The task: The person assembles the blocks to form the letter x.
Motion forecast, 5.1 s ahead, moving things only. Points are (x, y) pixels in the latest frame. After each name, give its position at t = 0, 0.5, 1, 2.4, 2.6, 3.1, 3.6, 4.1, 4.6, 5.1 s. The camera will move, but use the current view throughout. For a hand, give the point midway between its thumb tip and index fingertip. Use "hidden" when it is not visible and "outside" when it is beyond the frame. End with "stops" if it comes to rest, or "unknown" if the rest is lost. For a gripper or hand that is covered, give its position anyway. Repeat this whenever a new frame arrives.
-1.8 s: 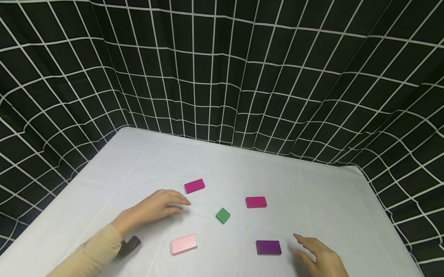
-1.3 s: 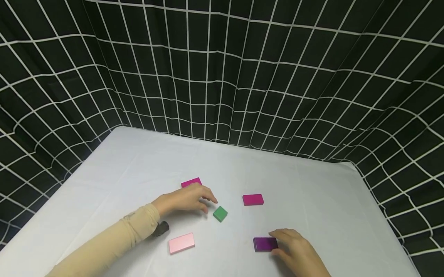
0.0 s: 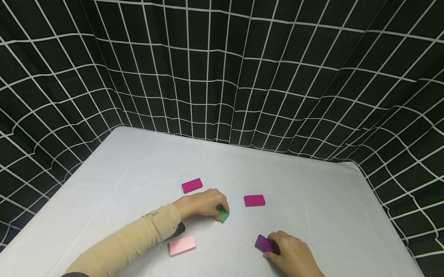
purple rectangular block: (266, 245) (264, 244) (263, 242) (258, 239) (258, 238) (256, 237) (253, 236) (250, 233) (247, 232) (244, 230)
right hand: (271, 251) (270, 249) (268, 247) (264, 244) (263, 244) (262, 243) (259, 241) (255, 238) (252, 237) (250, 237)

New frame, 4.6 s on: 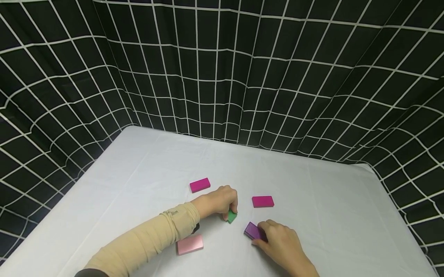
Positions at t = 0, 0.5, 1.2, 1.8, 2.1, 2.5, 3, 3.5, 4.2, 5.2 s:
purple rectangular block: (255, 233) (252, 232) (248, 231) (244, 229) (242, 227) (242, 227) (240, 226) (240, 226) (242, 229) (242, 229)
left hand: (235, 217) (236, 216) (236, 217) (236, 216) (236, 217) (236, 217) (236, 217) (235, 217) (235, 218) (206, 231)
right hand: (260, 239) (258, 239) (255, 237) (250, 235) (249, 233) (249, 233) (247, 233) (247, 233) (258, 227) (243, 218)

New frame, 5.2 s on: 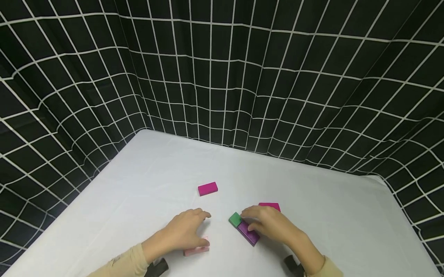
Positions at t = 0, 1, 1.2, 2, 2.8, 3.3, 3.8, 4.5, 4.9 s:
light pink rectangular block: (196, 248) (197, 245) (197, 246) (197, 247) (198, 245) (200, 242) (204, 240) (211, 232) (213, 231)
left hand: (213, 232) (201, 247) (199, 246) (199, 252) (199, 249) (202, 246) (205, 243) (214, 235) (215, 235)

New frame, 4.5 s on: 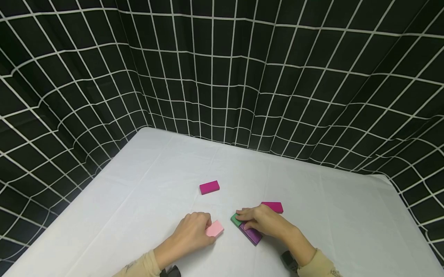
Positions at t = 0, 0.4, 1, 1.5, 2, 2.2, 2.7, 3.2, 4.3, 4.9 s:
light pink rectangular block: (213, 232) (215, 231) (220, 230) (222, 229) (224, 229) (225, 229) (227, 230) stops
left hand: (215, 235) (216, 235) (223, 234) (225, 233) (226, 233) (227, 233) (229, 234) (231, 234) (231, 234) (238, 222)

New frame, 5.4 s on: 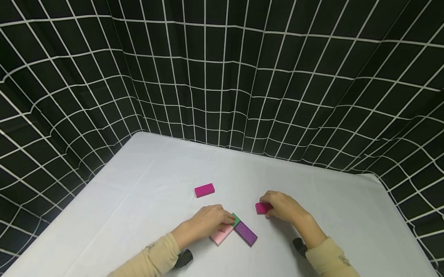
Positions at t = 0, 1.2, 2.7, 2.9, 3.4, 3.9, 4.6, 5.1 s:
magenta rectangular block: (266, 208) (259, 199) (252, 201) (251, 202) (251, 204) (248, 207) (244, 209) (243, 210)
right hand: (268, 210) (264, 197) (257, 199) (256, 200) (256, 202) (252, 204) (248, 206) (247, 208)

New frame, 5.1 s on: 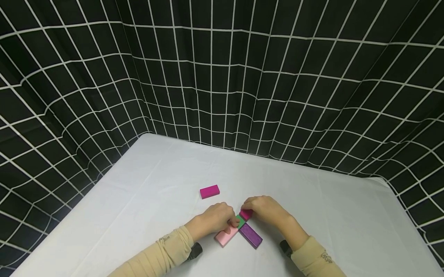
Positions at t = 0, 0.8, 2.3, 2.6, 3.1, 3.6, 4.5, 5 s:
left hand: (239, 229) (239, 229) (238, 230) (238, 229) (238, 229) (239, 230) (223, 191) (215, 195)
right hand: (252, 210) (250, 211) (249, 213) (248, 219) (250, 224) stops

